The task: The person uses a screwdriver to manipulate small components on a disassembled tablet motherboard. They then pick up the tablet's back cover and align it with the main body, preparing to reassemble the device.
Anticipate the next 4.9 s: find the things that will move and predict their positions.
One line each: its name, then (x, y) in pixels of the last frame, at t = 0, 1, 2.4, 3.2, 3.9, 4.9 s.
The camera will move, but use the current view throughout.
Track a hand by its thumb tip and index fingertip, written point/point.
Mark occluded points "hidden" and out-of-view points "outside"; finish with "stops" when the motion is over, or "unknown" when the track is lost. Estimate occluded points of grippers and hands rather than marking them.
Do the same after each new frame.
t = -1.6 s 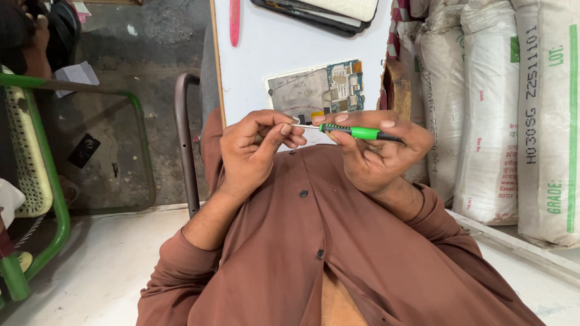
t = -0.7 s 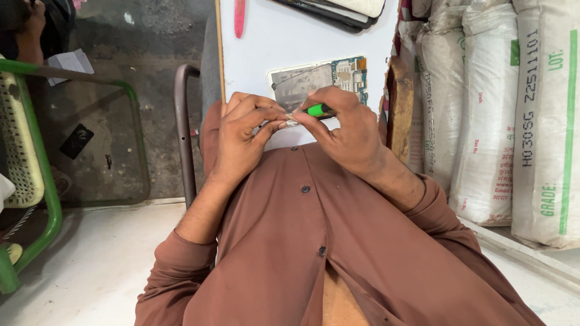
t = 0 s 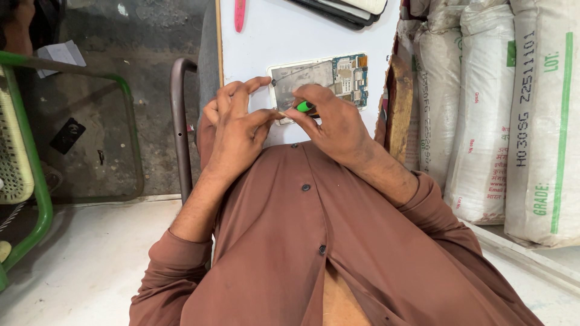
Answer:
green and black screwdriver: (304, 107) (303, 108) (296, 112) (297, 111) (300, 111) (352, 129)
left hand: (273, 121)/(281, 117) (278, 120)/(276, 114) (276, 115)/(270, 113) (276, 120)/(277, 114) (278, 121)/(275, 115) (294, 139)/(275, 133)
right hand: (288, 116)/(298, 89) (287, 118)/(299, 89) (283, 125)/(290, 95) (282, 125)/(292, 95) (286, 124)/(297, 95) (335, 135)/(385, 104)

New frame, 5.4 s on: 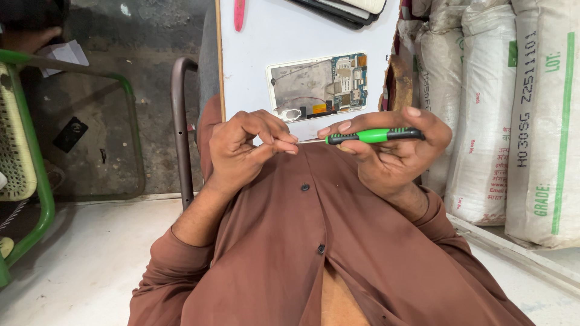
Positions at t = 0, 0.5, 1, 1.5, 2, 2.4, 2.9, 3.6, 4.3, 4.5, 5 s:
green and black screwdriver: (364, 137) (361, 143) (358, 144) (339, 136) (345, 115) (344, 143) (335, 168) (340, 135) (351, 126) (349, 126) (344, 118)
left hand: (280, 135)/(266, 138) (287, 139)/(263, 143) (292, 146)/(262, 147) (296, 139)/(287, 127) (289, 130)/(276, 115) (289, 154)/(268, 122) (298, 163)/(263, 127) (303, 144)/(289, 122) (311, 132)/(308, 119) (312, 130)/(307, 120) (304, 123)/(300, 117)
right hand: (349, 144)/(408, 106) (345, 148)/(404, 118) (341, 151)/(392, 125) (320, 143)/(355, 117) (331, 120)/(369, 83) (318, 148)/(310, 123) (305, 165)/(300, 150) (309, 141)/(311, 134) (323, 130)/(320, 128) (321, 129)/(319, 125) (316, 124)/(310, 121)

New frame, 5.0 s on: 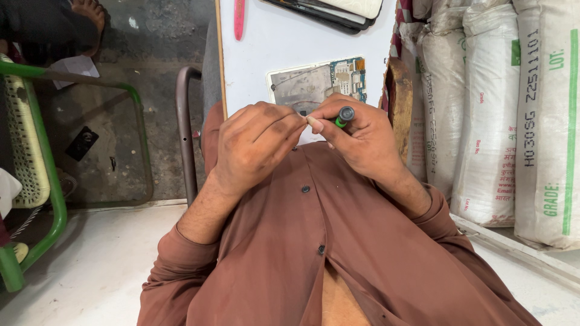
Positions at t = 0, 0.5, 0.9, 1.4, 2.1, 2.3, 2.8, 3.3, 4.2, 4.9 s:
green and black screwdriver: (343, 119) (377, 110) (476, 194) outside outside outside outside (576, 229) (555, 243) (511, 117)
left hand: (303, 125)/(298, 119) (280, 109)/(275, 107) (258, 94)/(252, 94) (265, 92)/(258, 93) (260, 92)/(256, 94) (260, 92)/(256, 93) (262, 93)/(257, 94) stops
right hand: (315, 125)/(309, 122) (390, 102)/(365, 113) (508, 207)/(509, 193) outside outside outside outside outside outside (574, 208)/(529, 186)

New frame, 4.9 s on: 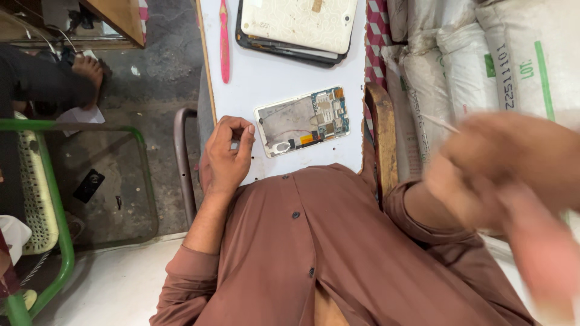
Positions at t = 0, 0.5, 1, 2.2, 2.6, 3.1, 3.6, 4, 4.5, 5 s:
green and black screwdriver: (458, 129) (369, 121) (353, 186) (336, 153) (337, 153) (335, 154) (334, 157) (325, 154) (301, 137) (286, 130)
left hand: (252, 126)/(248, 126) (253, 125)/(249, 126) (253, 121)/(250, 121) (271, 161)/(278, 156) (272, 159)/(279, 154) (273, 157)/(279, 152) (272, 157)/(279, 153) (271, 154)/(276, 153) (269, 149)/(270, 148) (270, 147)/(267, 144)
right hand: (521, 204)/(482, 188) (350, 119)/(350, 121) (341, 195)/(336, 192) (318, 167)/(384, 139) (321, 168)/(387, 141) (320, 170)/(388, 146) (327, 165)/(382, 151) (316, 160)/(367, 142) (295, 143)/(327, 123) (282, 140)/(294, 111)

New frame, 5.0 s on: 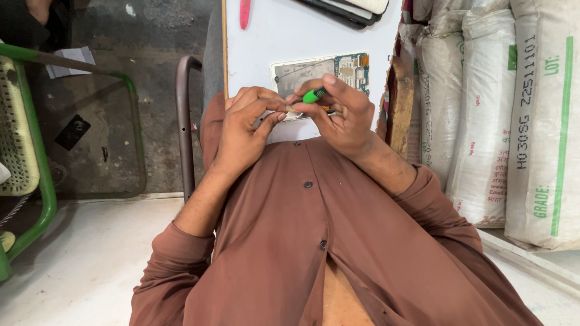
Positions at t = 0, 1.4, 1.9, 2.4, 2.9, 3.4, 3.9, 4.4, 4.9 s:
green and black screwdriver: (310, 97) (290, 102) (288, 105) (286, 110) (277, 119) (277, 120) (280, 117) (284, 119) (277, 118)
left hand: (284, 115)/(282, 112) (270, 121)/(275, 114) (276, 120)/(275, 115) (274, 120)/(273, 118) (273, 121)/(274, 115) (269, 115)/(270, 121) (275, 120)/(275, 113) (279, 121)/(274, 113) (276, 118)/(270, 117)
right hand: (301, 108)/(325, 74) (280, 116)/(291, 87) (278, 117)/(288, 91) (277, 123)/(288, 99) (285, 125)/(273, 121) (280, 127)/(266, 124) (280, 121)/(268, 120) (279, 126)/(277, 121) (283, 118)/(270, 122)

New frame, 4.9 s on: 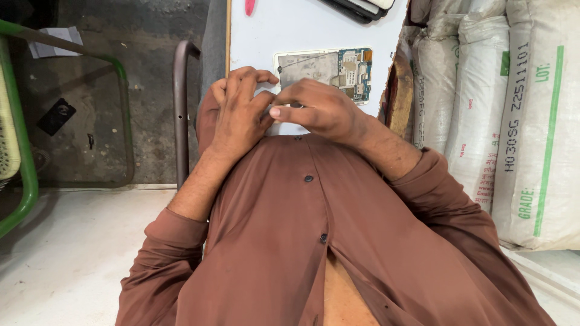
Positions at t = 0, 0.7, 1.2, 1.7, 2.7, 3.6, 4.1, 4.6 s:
right hand: (286, 109)/(274, 110) (286, 107)/(276, 102) (286, 108)/(274, 106) (286, 109)/(272, 108) (285, 112)/(271, 109) (286, 112)/(272, 109) (287, 114)/(276, 110) (285, 121)/(276, 119)

